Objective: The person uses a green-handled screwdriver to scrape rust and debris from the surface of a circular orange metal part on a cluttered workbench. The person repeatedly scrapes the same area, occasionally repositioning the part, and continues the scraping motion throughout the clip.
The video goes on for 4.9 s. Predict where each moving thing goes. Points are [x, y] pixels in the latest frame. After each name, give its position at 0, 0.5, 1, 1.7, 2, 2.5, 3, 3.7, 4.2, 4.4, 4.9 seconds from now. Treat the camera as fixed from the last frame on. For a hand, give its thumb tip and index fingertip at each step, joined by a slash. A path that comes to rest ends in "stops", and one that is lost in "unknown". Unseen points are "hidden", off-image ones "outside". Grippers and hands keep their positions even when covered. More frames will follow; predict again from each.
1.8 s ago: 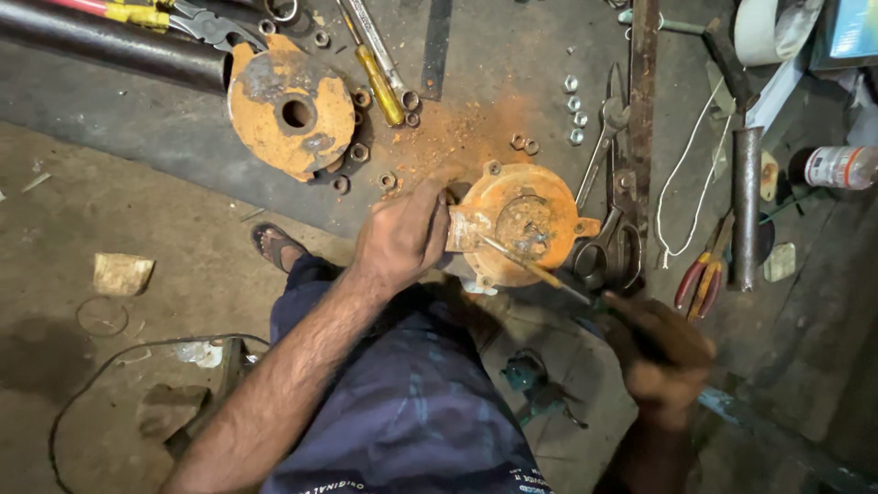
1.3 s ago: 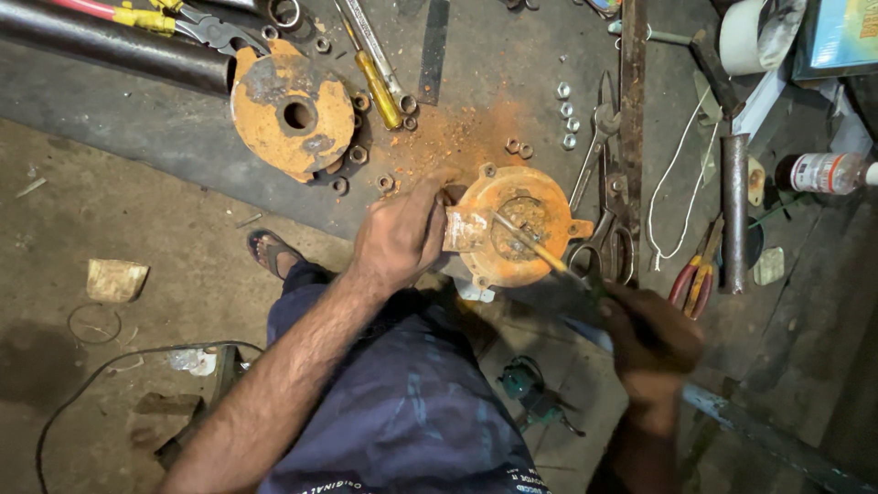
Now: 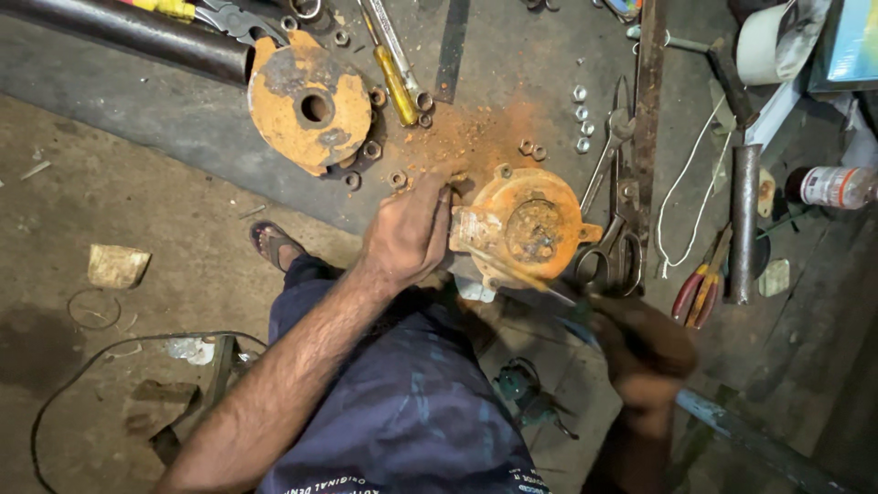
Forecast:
green-handled screwdriver: [565, 299] [575, 284] [577, 274] [600, 245] [647, 270] [623, 346] [605, 315] [589, 321] [603, 326] [620, 330] [621, 321]
left hand: [448, 195]/[450, 167] [445, 194]/[450, 165] [441, 199]/[448, 164] [439, 195]/[447, 166] [454, 195]/[456, 173] [469, 211]/[474, 188] stops
right hand: [590, 314]/[603, 307] [598, 294]/[606, 284] [609, 284]/[614, 277] [634, 262]/[641, 261] [660, 307]/[678, 291] [637, 367]/[659, 351] [621, 349]/[643, 321] [609, 354]/[627, 328] [630, 352]/[645, 335] [627, 352]/[647, 332] [636, 347]/[648, 337]

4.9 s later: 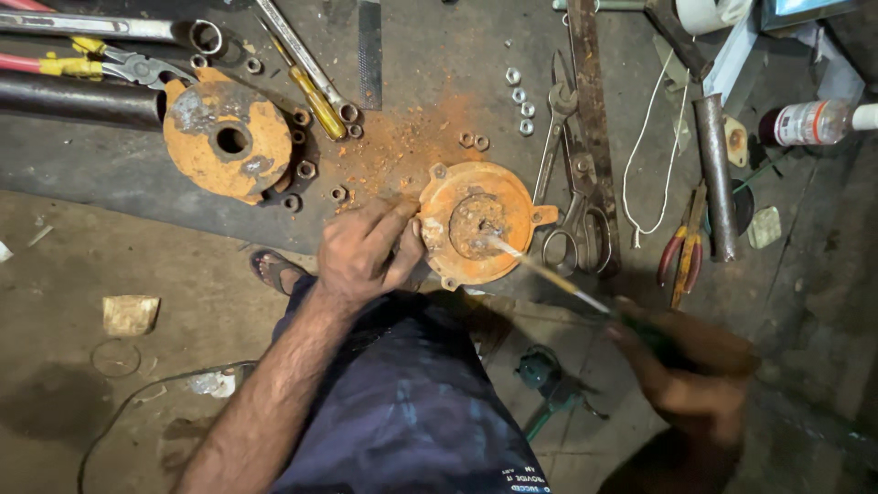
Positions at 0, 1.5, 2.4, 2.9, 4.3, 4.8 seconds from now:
green-handled screwdriver: [594, 302] [569, 269] [582, 282] [564, 273] [566, 274] [586, 277]
left hand: [411, 223]/[413, 204] [410, 229]/[404, 222] [411, 232]/[404, 216] [412, 229]/[404, 220] [446, 254]/[425, 198] [441, 253]/[424, 196]
right hand: [614, 326]/[623, 314] [601, 298]/[603, 276] [592, 303]/[607, 291] [583, 310]/[596, 307] [578, 303]/[593, 278] [599, 299]/[602, 276]

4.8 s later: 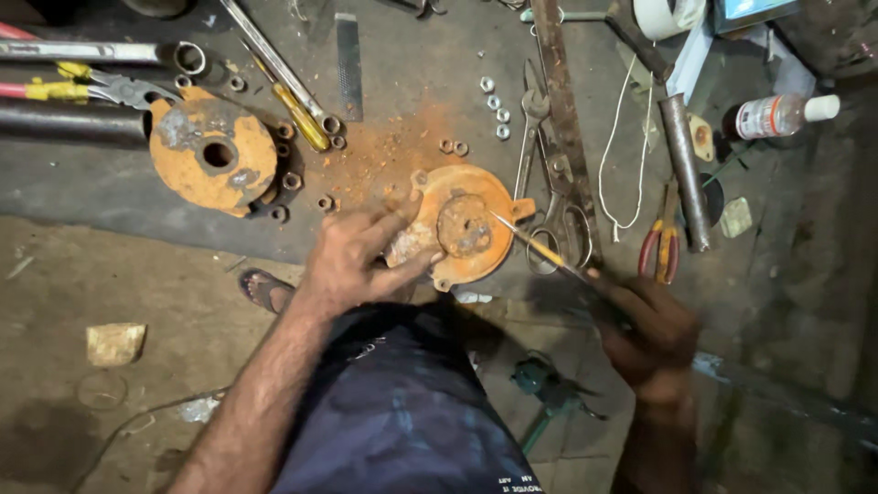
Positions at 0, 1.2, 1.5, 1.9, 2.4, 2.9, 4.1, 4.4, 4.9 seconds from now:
green-handled screwdriver: [572, 270] [535, 276] [538, 284] [553, 296] [588, 336] [592, 321] [578, 334] [616, 312] [575, 326]
round rusty orange metal cover with lugs: [462, 224] [467, 217] [470, 226] [455, 211] [488, 228] [487, 235] [486, 240] [488, 242] [489, 232]
left hand: [433, 254]/[414, 199] [436, 255]/[417, 201] [425, 270]/[412, 215] [415, 255]/[411, 196] [451, 271]/[439, 220] [447, 286]/[437, 214] [449, 286]/[435, 217] [453, 287]/[439, 221] [456, 285]/[436, 211]
right hand: [586, 291]/[587, 267] [546, 307]/[554, 273] [542, 322]/[557, 291] [554, 340]/[563, 303] [598, 382]/[599, 341] [598, 360]/[611, 324] [617, 399]/[584, 336] [644, 374]/[638, 335] [601, 399]/[593, 345]

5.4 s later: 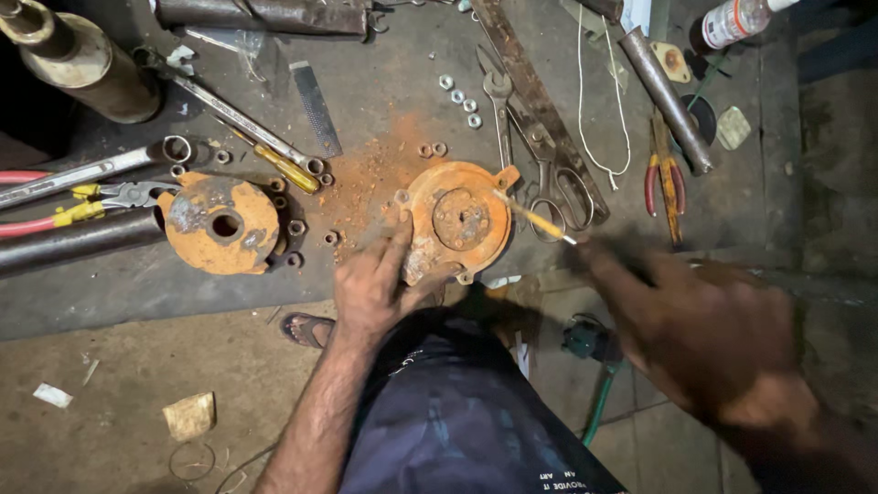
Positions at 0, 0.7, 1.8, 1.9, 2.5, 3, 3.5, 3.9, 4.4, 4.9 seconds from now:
green-handled screwdriver: [571, 240] [575, 256] [580, 230] [571, 222] [583, 246] [565, 233] [560, 283] [545, 294] [537, 302] [523, 280]
left hand: [447, 274]/[403, 218] [445, 276]/[412, 219] [451, 270]/[411, 217] [451, 272]/[410, 215] [453, 273]/[410, 216] [462, 294]/[407, 224] [483, 276]/[428, 177] [487, 283]/[436, 173] [480, 279]/[445, 168] [469, 280]/[443, 157]
right hand: [604, 317]/[584, 249] [656, 297]/[612, 264] [667, 269]/[587, 229] [659, 267]/[582, 223] [673, 316]/[594, 247] [630, 297]/[588, 238] [594, 326]/[559, 271] [567, 363]/[546, 298] [543, 353]/[547, 296] [529, 322]/[529, 272]

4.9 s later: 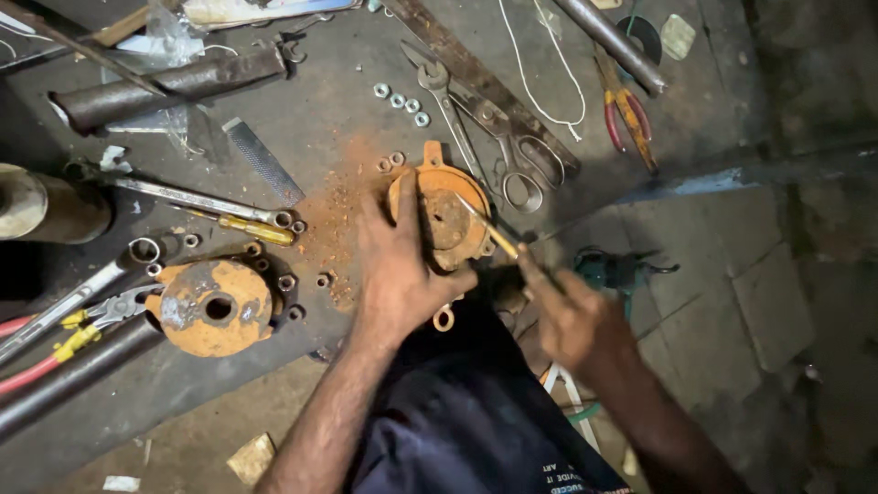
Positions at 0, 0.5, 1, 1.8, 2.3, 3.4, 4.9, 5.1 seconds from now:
green-handled screwdriver: [521, 258] [571, 235] [643, 214] [592, 212] [664, 215] [638, 213] [558, 207] [617, 225]
left hand: [470, 277]/[405, 166] [477, 285]/[418, 171] [492, 278]/[407, 177] [489, 272]/[410, 173] [491, 274]/[407, 173] [481, 282]/[407, 178] [484, 278]/[375, 180] [486, 274]/[378, 182]
right hand: [540, 296]/[525, 249] [605, 264]/[626, 222] [670, 244]/[749, 203] [641, 225]/[612, 202] [679, 225]/[659, 199] [654, 233]/[633, 207] [598, 223]/[587, 193] [651, 234]/[636, 205]

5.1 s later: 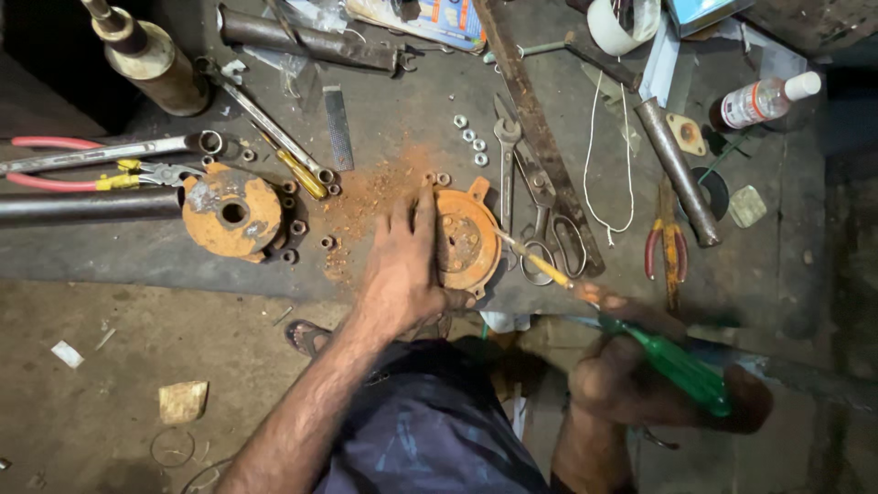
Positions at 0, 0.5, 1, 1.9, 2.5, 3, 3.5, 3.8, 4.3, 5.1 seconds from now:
green-handled screwdriver: [593, 303] [529, 272] [549, 275] [524, 246] [596, 276] [635, 293] [639, 303] [636, 302] [635, 301] [656, 306]
round rusty orange metal cover with lugs: [451, 240] [455, 240] [454, 236] [451, 227] [453, 234] [458, 237] [463, 239] [464, 238] [460, 241] [470, 257]
left hand: [471, 305]/[421, 184] [466, 295]/[414, 184] [480, 289]/[406, 187] [471, 282]/[413, 191] [466, 289]/[417, 185] [461, 302]/[429, 176] [486, 314]/[451, 190] [486, 302]/[451, 194] [452, 307]/[463, 188] [485, 334]/[470, 204]
right hand: [619, 324]/[618, 294] [565, 307]/[583, 284] [577, 294]/[611, 272] [558, 262]/[636, 281] [608, 301]/[676, 319] [661, 318]/[718, 330] [665, 327]/[717, 337] [659, 324]/[723, 336] [661, 326]/[722, 337] [718, 340]/[823, 367]

